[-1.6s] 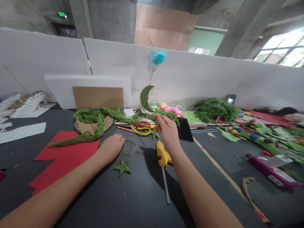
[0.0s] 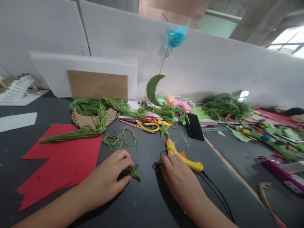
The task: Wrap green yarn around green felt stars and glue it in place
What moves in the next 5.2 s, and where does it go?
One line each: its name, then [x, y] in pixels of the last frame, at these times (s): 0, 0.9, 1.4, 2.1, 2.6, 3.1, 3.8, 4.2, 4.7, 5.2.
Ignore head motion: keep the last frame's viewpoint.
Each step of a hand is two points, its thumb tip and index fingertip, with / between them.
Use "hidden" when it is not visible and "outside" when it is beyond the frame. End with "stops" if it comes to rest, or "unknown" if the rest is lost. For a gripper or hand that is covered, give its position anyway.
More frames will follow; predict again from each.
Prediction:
short green yarn strand: [157, 164] [139, 174] [138, 165] [136, 164] [136, 163] [134, 162] [138, 162] [136, 156] [137, 167] [166, 155]
left hand: [129, 175]/[133, 174] [129, 168]/[129, 173] [133, 168]/[135, 174] [134, 168]/[133, 173] [130, 166]/[134, 168] [133, 157]/[126, 173] [134, 160]/[128, 175] [137, 165]/[137, 163] [127, 165]/[131, 166] [128, 179]/[133, 181]
right hand: [165, 164]/[162, 166] [139, 162]/[139, 168] [141, 162]/[141, 167] [140, 161]/[139, 166] [139, 161]/[138, 166] [140, 161]/[134, 163] [142, 157]/[142, 160] [139, 157]/[135, 143] [142, 165]/[138, 169] [137, 170]/[137, 172]

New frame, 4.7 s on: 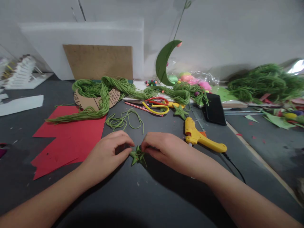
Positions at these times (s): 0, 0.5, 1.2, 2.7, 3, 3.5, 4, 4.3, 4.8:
short green yarn strand: [142, 150] [176, 140] [174, 139] [158, 140] stops
yellow hot glue gun: [198, 137] [198, 137] [198, 137] [192, 134] [195, 126] [175, 147] [168, 151] [167, 152] [169, 154]
left hand: [131, 148]/[135, 150] [131, 162]/[137, 164] [128, 159]/[134, 162] [129, 143]/[124, 152] [129, 143]/[127, 151] [125, 137]/[123, 146] [128, 142]/[127, 151] [128, 143]/[128, 152] [128, 145]/[128, 154]
right hand: [148, 149]/[143, 153] [142, 153]/[142, 156] [138, 152]/[137, 154] [206, 143]/[200, 137] [200, 135]/[196, 124] [162, 159]/[162, 162] [155, 160]/[155, 164] [154, 160]/[151, 160] [155, 162]/[155, 163]

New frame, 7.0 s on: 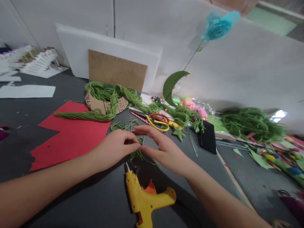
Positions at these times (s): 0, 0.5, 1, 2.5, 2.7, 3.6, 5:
short green yarn strand: [150, 161] [146, 160] [138, 163] [138, 164] [137, 163] [138, 163] [139, 160]
left hand: [139, 145]/[138, 152] [132, 141]/[133, 143] [127, 146]/[130, 152] [126, 150]/[131, 158] [126, 146]/[129, 150] [128, 144]/[131, 149] [129, 149]/[136, 140]
right hand: [144, 146]/[136, 131] [142, 141]/[141, 143] [137, 149]/[135, 152] [136, 149]/[137, 152] [135, 148]/[136, 151] [135, 149]/[136, 151] [142, 152]/[138, 146]

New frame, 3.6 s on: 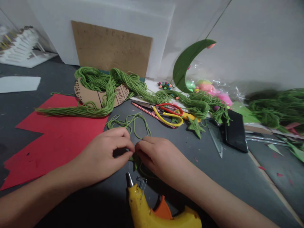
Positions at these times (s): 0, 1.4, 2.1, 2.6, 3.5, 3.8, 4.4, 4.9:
green yarn-wrapped star: [136, 161] [137, 156] [158, 145] [156, 145] [153, 149] [154, 150] [155, 154] [157, 156]
short green yarn strand: [144, 172] [145, 169] [177, 171] [177, 157] [190, 167] [167, 156] [170, 151] [173, 154]
left hand: [129, 149]/[133, 154] [130, 154]/[140, 142] [158, 153]/[157, 157] [155, 150]/[149, 150] [148, 153]/[146, 148] [150, 154]/[149, 151] [161, 164]/[155, 169] [162, 166]/[152, 165]
right hand: [140, 153]/[141, 156] [149, 157]/[143, 150] [171, 150]/[160, 138] [182, 155]/[173, 143] [191, 139]/[192, 134] [173, 144]/[166, 135] [162, 154]/[164, 158] [166, 158]/[166, 160]

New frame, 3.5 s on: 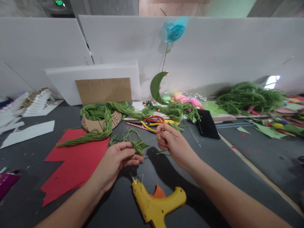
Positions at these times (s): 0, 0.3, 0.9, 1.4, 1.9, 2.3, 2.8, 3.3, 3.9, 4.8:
green yarn-wrapped star: [140, 148] [139, 148] [139, 149] [139, 149] [129, 141] [129, 140] [129, 140] [129, 139] [130, 141] [133, 145]
short green yarn strand: [162, 152] [147, 149] [147, 145] [147, 145] [155, 145] [150, 154] [152, 154] [153, 157] [153, 157] [142, 153]
left hand: [137, 151]/[135, 148] [137, 151]/[137, 149] [143, 153]/[141, 158] [142, 153]/[138, 155] [132, 145]/[127, 147] [131, 143]/[126, 145] [131, 143]/[126, 146] [131, 143]/[126, 145] [132, 143]/[126, 145] [139, 153]/[136, 148]
right hand: [160, 135]/[158, 132] [148, 140]/[145, 137] [143, 148]/[145, 150] [144, 148]/[144, 150] [160, 135]/[165, 143] [155, 137]/[155, 138] [155, 133]/[160, 139] [160, 128]/[170, 140] [161, 137]/[168, 142] [143, 152]/[141, 155]

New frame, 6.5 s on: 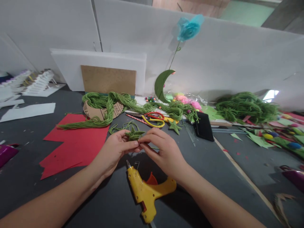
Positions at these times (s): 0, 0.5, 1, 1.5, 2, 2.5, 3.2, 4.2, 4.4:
green yarn-wrapped star: [134, 136] [138, 134] [129, 128] [121, 124] [131, 127] [133, 129] [133, 129] [133, 129] [127, 124]
short green yarn strand: [152, 148] [148, 146] [147, 146] [149, 147] [144, 144] [143, 143] [143, 143] [142, 143] [140, 143]
yellow hot glue gun: [146, 191] [146, 191] [146, 191] [142, 180] [166, 139] [166, 144] [166, 145] [159, 149] [158, 146]
left hand: [141, 142]/[137, 137] [140, 140]/[132, 134] [131, 133]/[125, 129] [122, 128]/[117, 125] [133, 132]/[129, 130] [134, 134]/[133, 132] [134, 135]/[135, 133] [134, 133]/[132, 132] [128, 127]/[125, 127]
right hand: [143, 143]/[138, 144] [154, 140]/[152, 146] [163, 147]/[152, 137] [163, 185]/[148, 177] [153, 144]/[154, 145] [153, 148]/[157, 153] [153, 149]/[160, 155] [150, 150]/[160, 155] [149, 149]/[153, 149]

